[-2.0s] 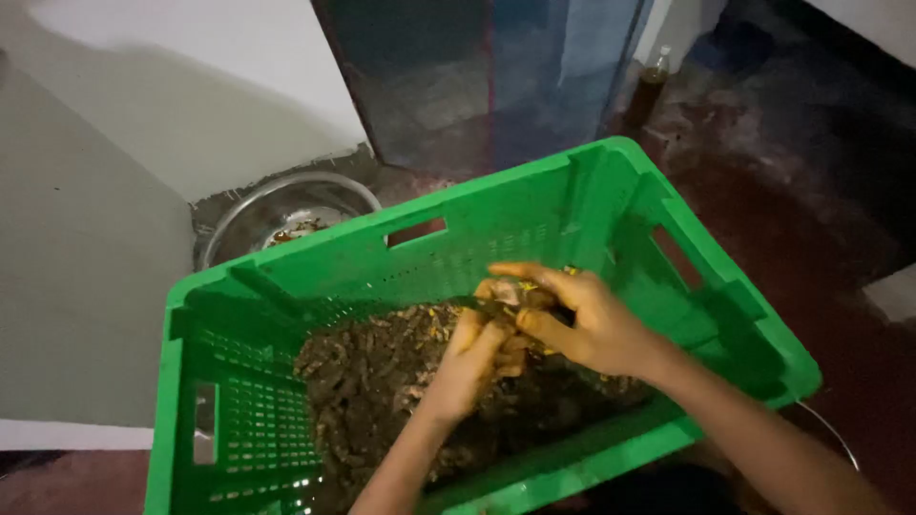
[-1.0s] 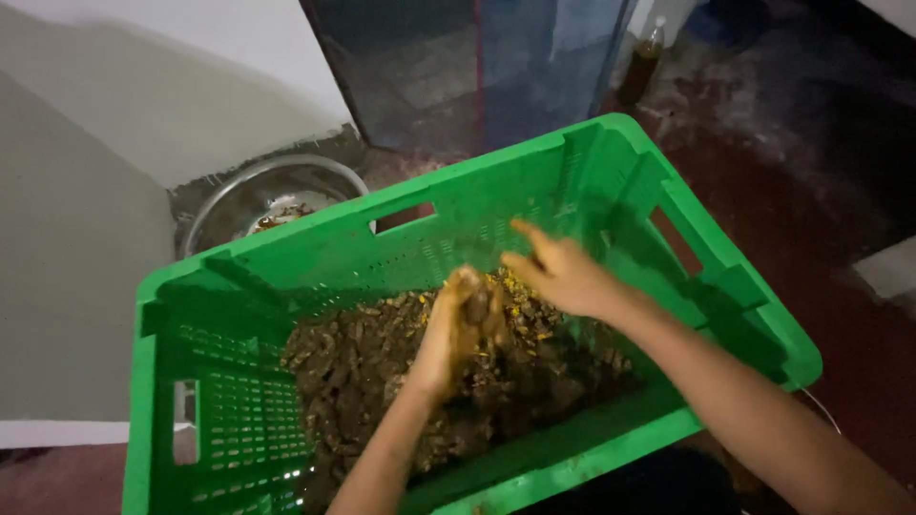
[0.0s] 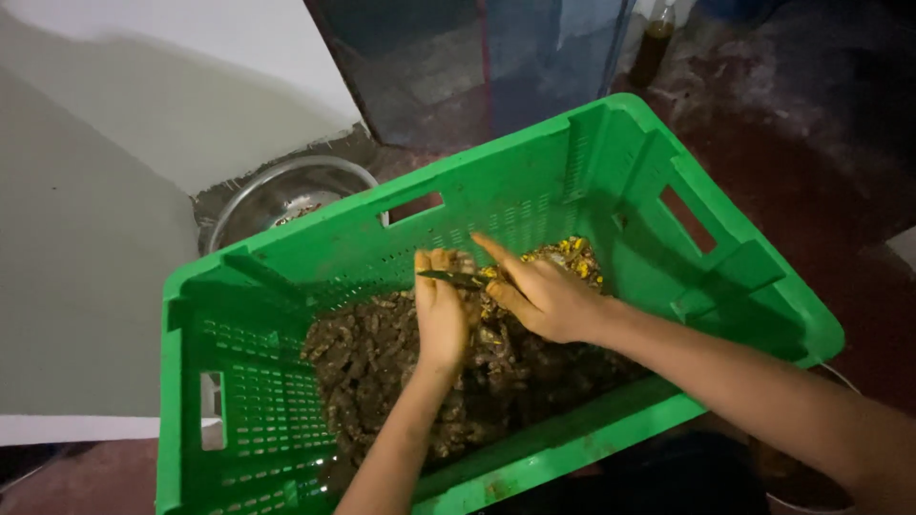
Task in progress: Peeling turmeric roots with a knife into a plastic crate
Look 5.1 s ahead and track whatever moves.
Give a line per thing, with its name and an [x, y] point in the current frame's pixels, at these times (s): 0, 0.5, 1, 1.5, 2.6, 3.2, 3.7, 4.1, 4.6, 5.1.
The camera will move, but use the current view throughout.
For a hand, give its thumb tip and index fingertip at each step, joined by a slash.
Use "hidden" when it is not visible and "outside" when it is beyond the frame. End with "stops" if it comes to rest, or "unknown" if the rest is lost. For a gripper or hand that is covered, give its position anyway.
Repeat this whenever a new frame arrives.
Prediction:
knife with wooden handle: [469, 280] [488, 271] [493, 239] [495, 242] [491, 251] [491, 250] [490, 267] [482, 276] [484, 252] [485, 265]
turmeric root: [464, 267] [489, 251] [497, 261] [499, 270] [499, 279] [496, 279] [489, 259] stops
left hand: [435, 251]/[422, 247] [479, 282]/[487, 265] [489, 282]/[495, 270] [493, 289]/[501, 277] [485, 298]/[496, 283] [484, 292]/[493, 284] [482, 278]/[468, 269] [479, 297]/[467, 267] [489, 277]/[496, 269] [498, 285]/[459, 259]
right hand: [497, 286]/[475, 234] [500, 279]/[488, 230] [512, 260]/[489, 219] [516, 263]/[497, 235] [510, 277]/[494, 253] [516, 270]/[497, 254] [509, 283]/[491, 224] [503, 288]/[486, 223] [508, 274]/[484, 234] [506, 282]/[484, 243]

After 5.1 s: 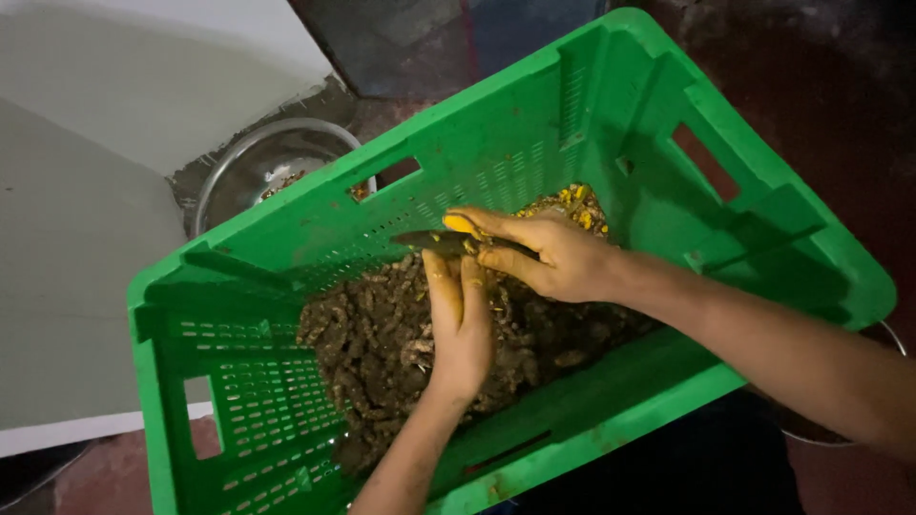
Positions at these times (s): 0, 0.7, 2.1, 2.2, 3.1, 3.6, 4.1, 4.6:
knife with wooden handle: [458, 243] [460, 264] [464, 269] [463, 268] [463, 267] [470, 257] [455, 245] [452, 277]
turmeric root: [461, 230] [464, 249] [466, 257] [473, 255] [472, 256] [463, 261] [464, 275] [456, 264]
left hand: [480, 261]/[435, 232] [462, 274]/[488, 309] [461, 282]/[457, 252] [464, 275]/[472, 313] [469, 280]/[484, 299] [439, 286]/[458, 280] [455, 271]/[472, 283] [436, 285]/[465, 291]
right hand: [484, 262]/[455, 217] [488, 282]/[456, 224] [490, 288]/[457, 231] [494, 285]/[460, 234] [494, 280]/[455, 243] [498, 278]/[453, 236] [486, 269]/[467, 236] [490, 290]/[463, 240]

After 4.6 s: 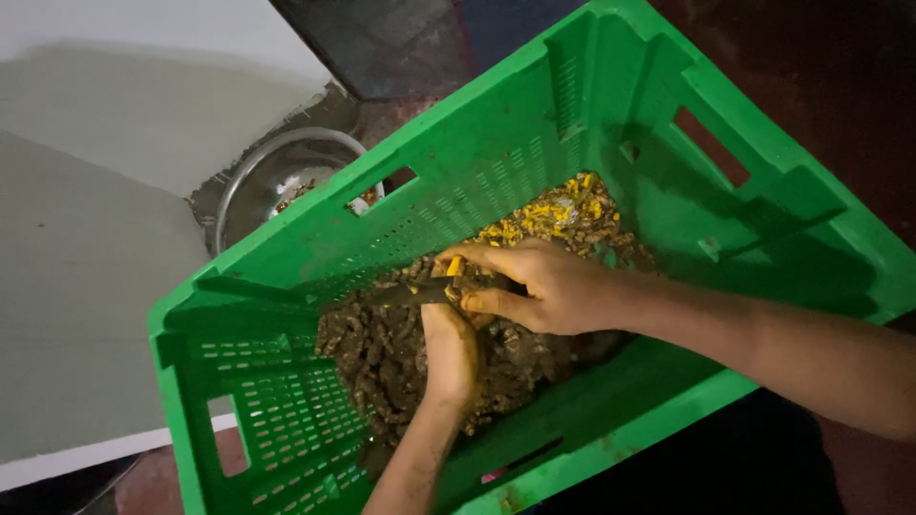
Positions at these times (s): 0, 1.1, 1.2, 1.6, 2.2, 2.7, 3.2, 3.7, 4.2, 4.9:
knife with wooden handle: [441, 292] [445, 268] [444, 267] [445, 243] [447, 268] [451, 270] [452, 251] [451, 266] [464, 218] [455, 213]
turmeric root: [454, 270] [444, 246] [446, 244] [453, 254] [443, 237] [445, 241] [458, 255] [453, 239] [466, 257] [463, 259]
left hand: [435, 293]/[465, 296] [432, 260]/[474, 243] [440, 262]/[463, 234] [445, 267]/[476, 256] [443, 267]/[447, 246] [442, 278]/[466, 280] [436, 257]/[471, 280] [451, 263]/[478, 294] [444, 253]/[483, 267] [447, 252]/[468, 281]
right hand: [480, 303]/[450, 253] [480, 282]/[451, 229] [479, 278]/[448, 226] [482, 261]/[447, 224] [477, 282]/[438, 214] [481, 275]/[453, 224] [487, 255]/[449, 210] [485, 272]/[459, 218] [490, 228]/[469, 168] [488, 218]/[455, 182]

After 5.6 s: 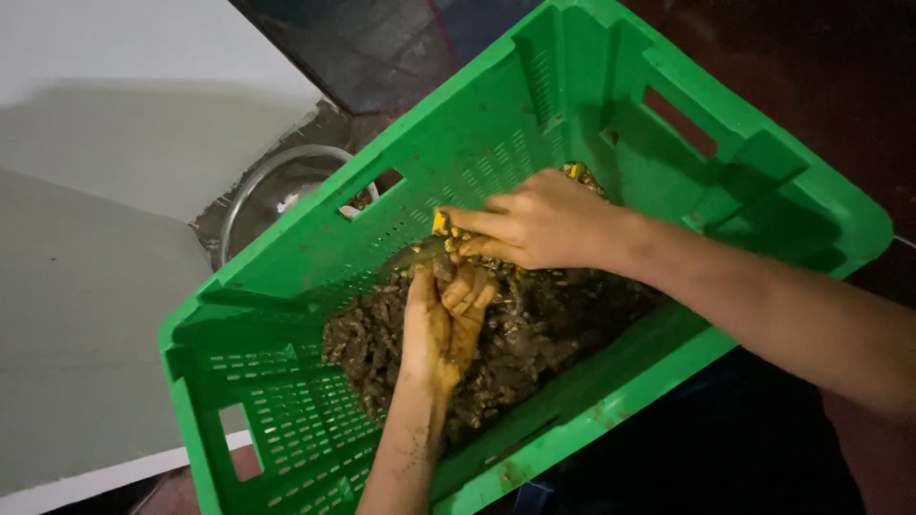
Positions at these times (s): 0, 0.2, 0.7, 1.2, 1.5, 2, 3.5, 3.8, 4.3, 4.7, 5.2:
knife with wooden handle: [435, 248] [433, 239] [439, 216] [445, 221] [435, 225] [436, 227] [448, 234] [442, 286] [442, 251] [442, 269] [448, 229]
turmeric root: [442, 249] [437, 245] [446, 247] [448, 247] [443, 251] [441, 247] [432, 267] [442, 245] [439, 247] [445, 239] [459, 248]
left hand: [428, 254]/[445, 270] [421, 251]/[443, 262] [434, 248]/[459, 251] [434, 245]/[446, 211] [432, 247]/[441, 208] [429, 251]/[439, 209] [403, 246]/[417, 240] [455, 276]/[455, 235] [438, 267]/[457, 272] [437, 276]/[454, 245] [457, 274]/[471, 246]
right hand: [471, 246]/[439, 214] [465, 245]/[445, 216] [479, 226]/[452, 208] [483, 239]/[456, 222] [474, 239]/[452, 216] [471, 238]/[450, 216] [477, 245]/[448, 208] [465, 294]/[431, 215] [465, 262]/[428, 214] [458, 279]/[417, 201] [472, 249]/[440, 220]

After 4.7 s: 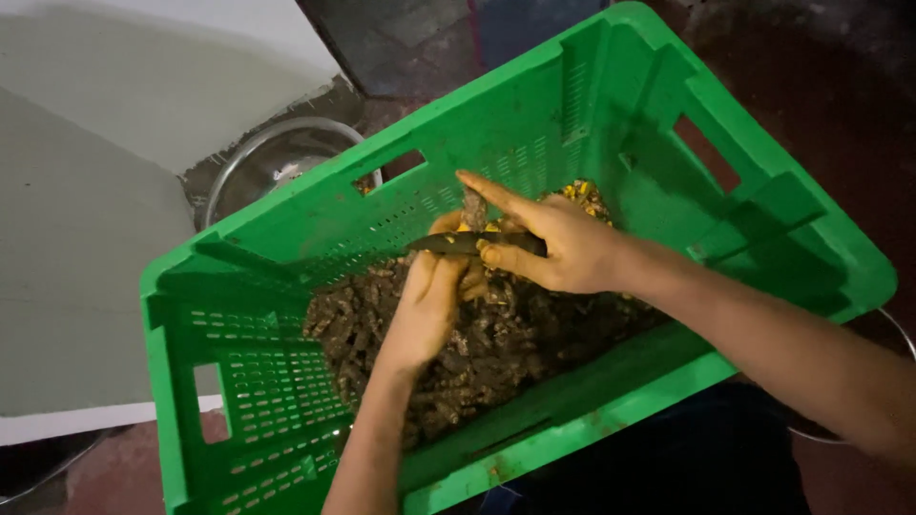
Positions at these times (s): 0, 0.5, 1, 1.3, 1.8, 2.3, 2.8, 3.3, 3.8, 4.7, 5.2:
knife with wooden handle: [472, 243] [478, 208] [474, 239] [480, 212] [469, 234] [468, 226] [489, 226] [510, 226] [515, 208] [551, 168] [488, 195]
turmeric root: [475, 216] [484, 229] [473, 217] [475, 239] [471, 216] [468, 231] [467, 224] [458, 217] [468, 219] [479, 212] [463, 209]
left hand: [461, 252]/[482, 224] [479, 254]/[494, 229] [467, 256]/[474, 239] [479, 259]/[476, 232] [478, 257]/[462, 248] [475, 255]/[465, 240] [462, 244]/[458, 227] [442, 232]/[449, 217] [446, 232]/[460, 212] [469, 237]/[463, 208] [449, 232]/[434, 207]
right hand: [487, 256]/[458, 170] [498, 232]/[470, 198] [494, 254]/[468, 182] [503, 230]/[473, 195] [490, 251]/[473, 191] [502, 236]/[478, 199] [499, 221]/[482, 229] [504, 193]/[494, 228] [513, 175]/[500, 196] [523, 165]/[519, 172] [502, 200]/[490, 174]

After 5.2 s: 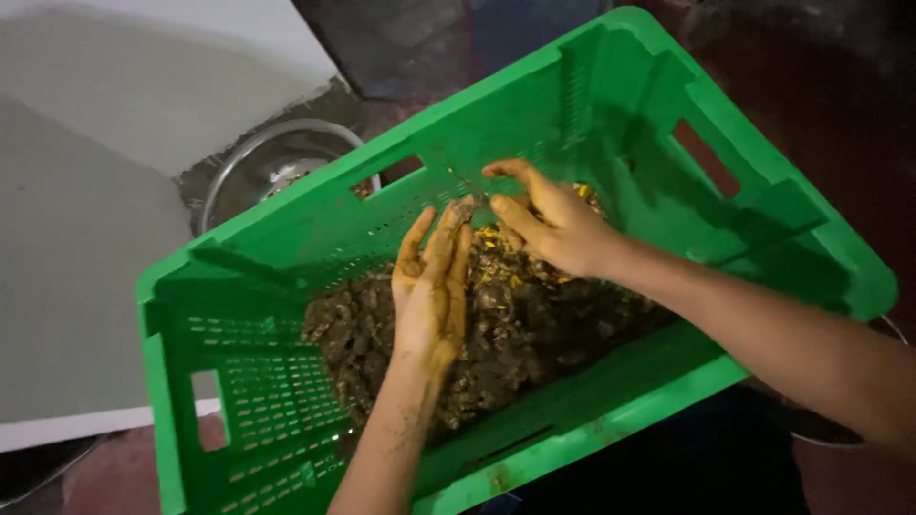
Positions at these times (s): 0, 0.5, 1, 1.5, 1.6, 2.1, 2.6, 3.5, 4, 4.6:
knife with wooden handle: [487, 199] [475, 228] [477, 249] [484, 222] [491, 196] [483, 242] [486, 238] [480, 240] [490, 198] [483, 243]
turmeric root: [461, 213] [462, 209] [465, 209] [477, 225] [485, 223] [471, 210] [474, 211] [478, 217] [483, 230] [477, 219]
left hand: [447, 236]/[433, 211] [466, 245]/[458, 227] [463, 235]/[456, 227] [467, 242]/[465, 241] [481, 244]/[477, 238] [468, 248]/[457, 231] [468, 252]/[460, 230] [472, 256]/[467, 241] [480, 239]/[473, 208] [476, 249]/[474, 224]
right hand: [501, 204]/[488, 177] [491, 240]/[472, 198] [490, 267]/[457, 160] [497, 238]/[475, 191] [499, 216]/[477, 179] [488, 263]/[460, 174] [501, 251]/[485, 150] [504, 252]/[480, 180] [513, 199]/[494, 184] [495, 255]/[467, 185]

